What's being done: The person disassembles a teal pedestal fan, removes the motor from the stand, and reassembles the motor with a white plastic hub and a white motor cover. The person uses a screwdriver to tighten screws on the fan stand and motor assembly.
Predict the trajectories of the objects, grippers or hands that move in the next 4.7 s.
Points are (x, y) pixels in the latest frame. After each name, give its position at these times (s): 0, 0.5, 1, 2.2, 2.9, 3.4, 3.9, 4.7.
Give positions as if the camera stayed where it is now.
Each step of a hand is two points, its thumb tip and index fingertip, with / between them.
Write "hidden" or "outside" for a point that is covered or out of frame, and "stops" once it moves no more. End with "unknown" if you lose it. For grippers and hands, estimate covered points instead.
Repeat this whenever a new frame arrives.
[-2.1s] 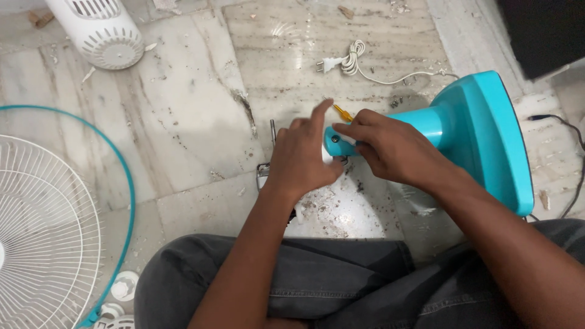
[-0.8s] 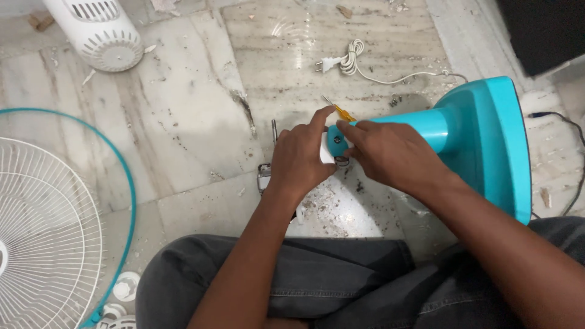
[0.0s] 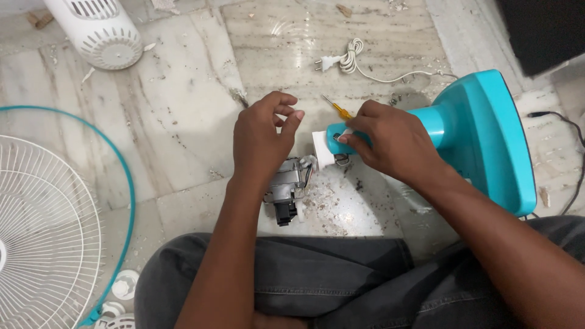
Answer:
teal fan stand: (459, 135) (460, 136) (458, 136) (546, 119) (533, 131) (509, 139) (497, 146) (284, 210)
grey metal fan motor: (284, 181) (286, 194) (285, 193) (304, 130) (290, 116) (287, 124) (280, 112) (380, 214)
small white wing knob: (346, 134) (344, 135) (344, 132) (426, 115) stops
left hand: (301, 114)/(292, 102) (326, 171)/(327, 121) (330, 168)/(326, 124) (298, 156)/(262, 107) (297, 116)/(255, 56) (303, 153)/(275, 57) (306, 151)/(254, 46) (302, 257)/(453, 108)
right hand: (343, 142)/(348, 129) (341, 145)/(349, 135) (336, 138)/(353, 136) (409, 107)/(408, 77) (399, 118)/(397, 85) (381, 135)/(379, 97) (367, 135)/(377, 103) (285, 180)/(335, 143)

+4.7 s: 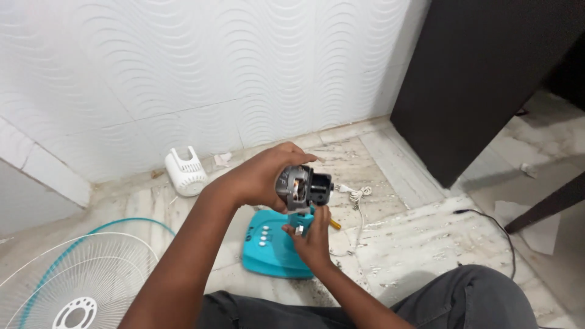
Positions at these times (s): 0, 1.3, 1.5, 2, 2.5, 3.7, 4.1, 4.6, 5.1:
teal fan stand: (283, 245) (298, 251) (297, 251) (302, 260) (304, 276) (297, 280) (293, 282) stops
grey metal fan motor: (301, 186) (291, 176) (288, 175) (292, 178) (283, 196) (294, 191) (299, 191) stops
small white wing knob: (300, 229) (300, 229) (300, 229) (300, 229) (314, 246) stops
left hand: (283, 215)/(317, 161) (255, 202)/(260, 192) (283, 202)/(280, 184) (292, 213)/(288, 192) (316, 232)/(294, 211) (318, 230)/(304, 211) (322, 231)/(307, 210) (323, 228)/(306, 209) (325, 237)/(301, 207)
right hand: (284, 227)/(310, 203) (307, 224)/(314, 202) (307, 225)/(311, 204) (316, 228)/(310, 204) (316, 237)/(309, 212) (319, 241)/(326, 246) (313, 244)/(317, 262) (324, 235)/(303, 258) (326, 238)/(301, 257)

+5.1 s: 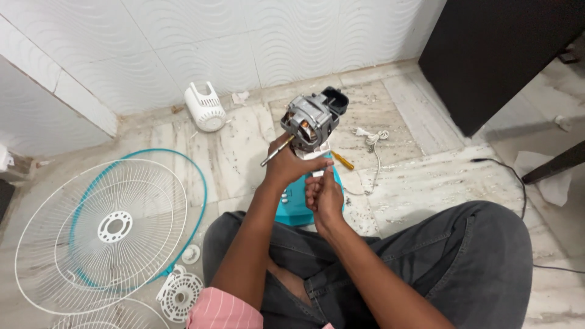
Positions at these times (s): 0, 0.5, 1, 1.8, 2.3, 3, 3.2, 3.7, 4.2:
left hand: (330, 161)/(310, 139) (328, 158)/(317, 147) (328, 158)/(315, 146) (326, 156)/(316, 146) (325, 158)/(316, 148) (324, 156)/(315, 147) (323, 155)/(315, 150) (324, 155)/(317, 148) (316, 163)/(300, 133)
right hand: (332, 168)/(310, 185) (336, 170)/(305, 184) (332, 167)/(317, 183) (307, 175)/(328, 184) (315, 178)/(328, 186) (309, 180)/(325, 191) (310, 176)/(325, 188) (311, 175)/(323, 191) (329, 166)/(335, 145)

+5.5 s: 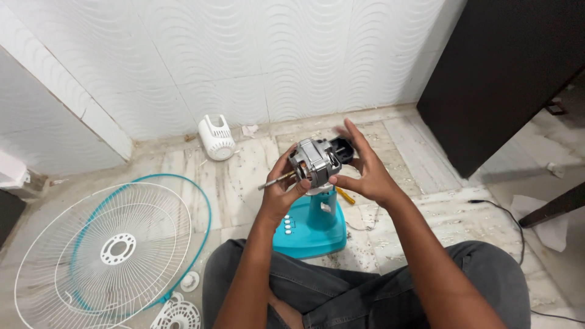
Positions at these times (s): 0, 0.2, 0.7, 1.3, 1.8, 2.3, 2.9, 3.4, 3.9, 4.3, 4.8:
teal fan stand: (314, 227) (314, 227) (314, 227) (314, 227) (314, 227) (314, 227) (314, 227) (314, 227) (318, 223) (314, 214) (312, 218)
grey metal fan motor: (317, 161) (319, 160) (318, 163) (318, 163) (317, 164) (316, 165) (316, 165) (316, 165) (316, 162) (309, 148) (314, 152)
left hand: (309, 183)/(295, 146) (305, 176)/(296, 155) (295, 176)/(297, 158) (293, 173)/(299, 157) (291, 172)/(289, 152) (274, 183)/(278, 167) (281, 190)/(283, 179) (302, 198)/(296, 187) (317, 201)/(309, 191) (311, 191)/(307, 180) (309, 179)/(303, 160)
right hand: (329, 180)/(348, 121) (322, 183)/(341, 131) (310, 188)/(347, 142) (316, 191)/(350, 139) (319, 191)/(351, 139) (346, 177)/(358, 146) (364, 193)/(351, 184) (338, 204)/(337, 184) (324, 213)/(333, 191) (319, 207)/(330, 184) (314, 202)/(330, 167)

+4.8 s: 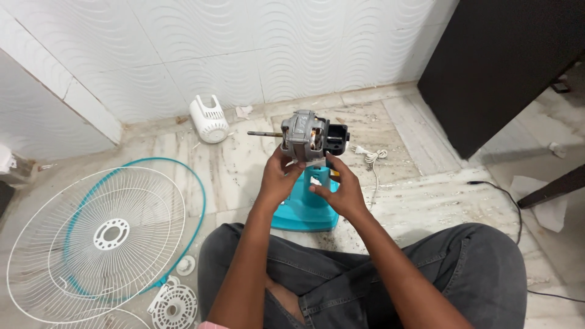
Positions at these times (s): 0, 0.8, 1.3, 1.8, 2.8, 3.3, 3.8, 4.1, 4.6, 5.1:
grey metal fan motor: (309, 136) (309, 133) (302, 128) (293, 123) (291, 115) stops
left hand: (304, 164)/(298, 144) (304, 161)/(298, 142) (301, 159)/(284, 143) (299, 152)/(274, 140) (180, 240)/(171, 235) outside/(174, 311) (163, 321)/(150, 318) outside outside outside
right hand: (309, 187)/(326, 151) (305, 181)/(317, 198) (332, 141)/(348, 113) (311, 154)/(318, 130) (199, 261)/(189, 258) (169, 320)/(149, 302) (181, 311)/(167, 305) (177, 296)/(163, 289) (173, 326)/(162, 312) (182, 320)/(173, 307)

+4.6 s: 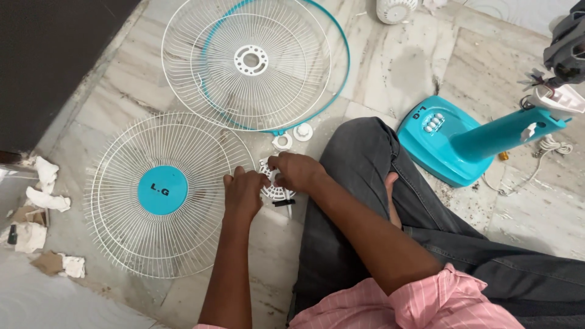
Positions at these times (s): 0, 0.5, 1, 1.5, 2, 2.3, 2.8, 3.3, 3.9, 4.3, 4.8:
grey metal fan motor: (568, 50) (568, 50) (568, 50) (568, 50) (568, 50) (568, 50) (568, 50) (568, 50) (568, 50) (568, 50) (583, 41)
white oscillation pin with black gearbox cover: (285, 203) (285, 203) (272, 186) (273, 164) (277, 157) (277, 156) (279, 154) (282, 146) (476, 93) outside outside
left hand: (257, 194)/(267, 186) (265, 199)/(267, 188) (262, 186)/(264, 173) (264, 169)/(259, 161) (271, 171)/(262, 158) (270, 171)/(262, 158) (268, 169)/(261, 153) (282, 156)/(271, 134) (459, 112)/(452, 74) outside outside
right hand: (279, 185)/(273, 167) (286, 184)/(281, 168) (280, 174)/(279, 165) (286, 144)/(283, 143) (291, 136)/(288, 140) (290, 136)/(286, 139) (291, 134)/(287, 137) (294, 134)/(295, 130) (471, 101)/(483, 72) outside outside

